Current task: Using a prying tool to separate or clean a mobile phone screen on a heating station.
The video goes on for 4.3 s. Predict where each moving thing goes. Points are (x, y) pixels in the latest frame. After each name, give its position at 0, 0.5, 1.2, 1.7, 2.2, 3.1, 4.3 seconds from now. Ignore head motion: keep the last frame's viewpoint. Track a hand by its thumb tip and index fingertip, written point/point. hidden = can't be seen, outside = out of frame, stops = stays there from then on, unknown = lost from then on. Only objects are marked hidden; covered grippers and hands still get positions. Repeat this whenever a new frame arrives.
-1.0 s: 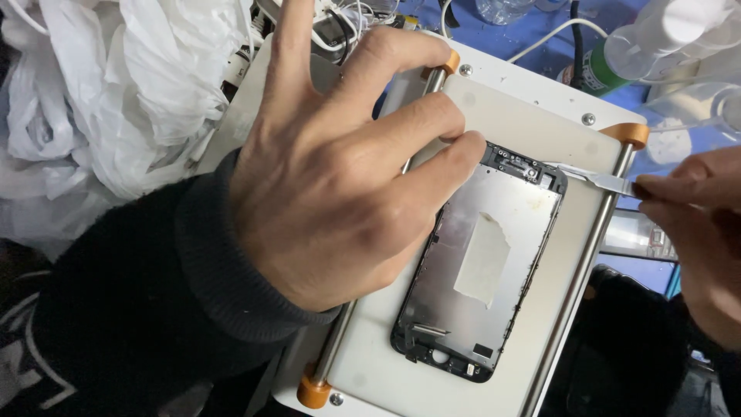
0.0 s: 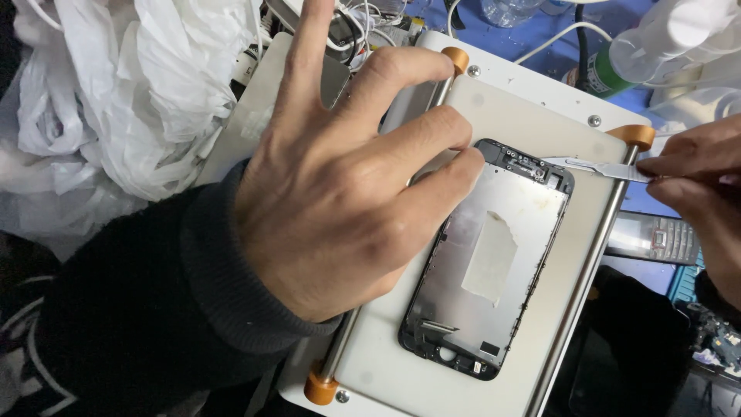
metal scalpel prying tool: (614, 170) (635, 181) (627, 190) (630, 176) (634, 191) (628, 203) (620, 226)
left hand: (422, 184)/(438, 167) (423, 186)/(444, 165) (434, 205)/(473, 170) (431, 210)/(470, 172) (439, 199)/(470, 175) (447, 197)/(467, 173) (445, 198)/(459, 181)
right hand: (665, 181)/(665, 177) (680, 191)/(669, 193) (670, 195)/(675, 174) (682, 191)/(676, 181) (673, 202)/(665, 201) (659, 217)/(665, 194) (635, 242)/(642, 213)

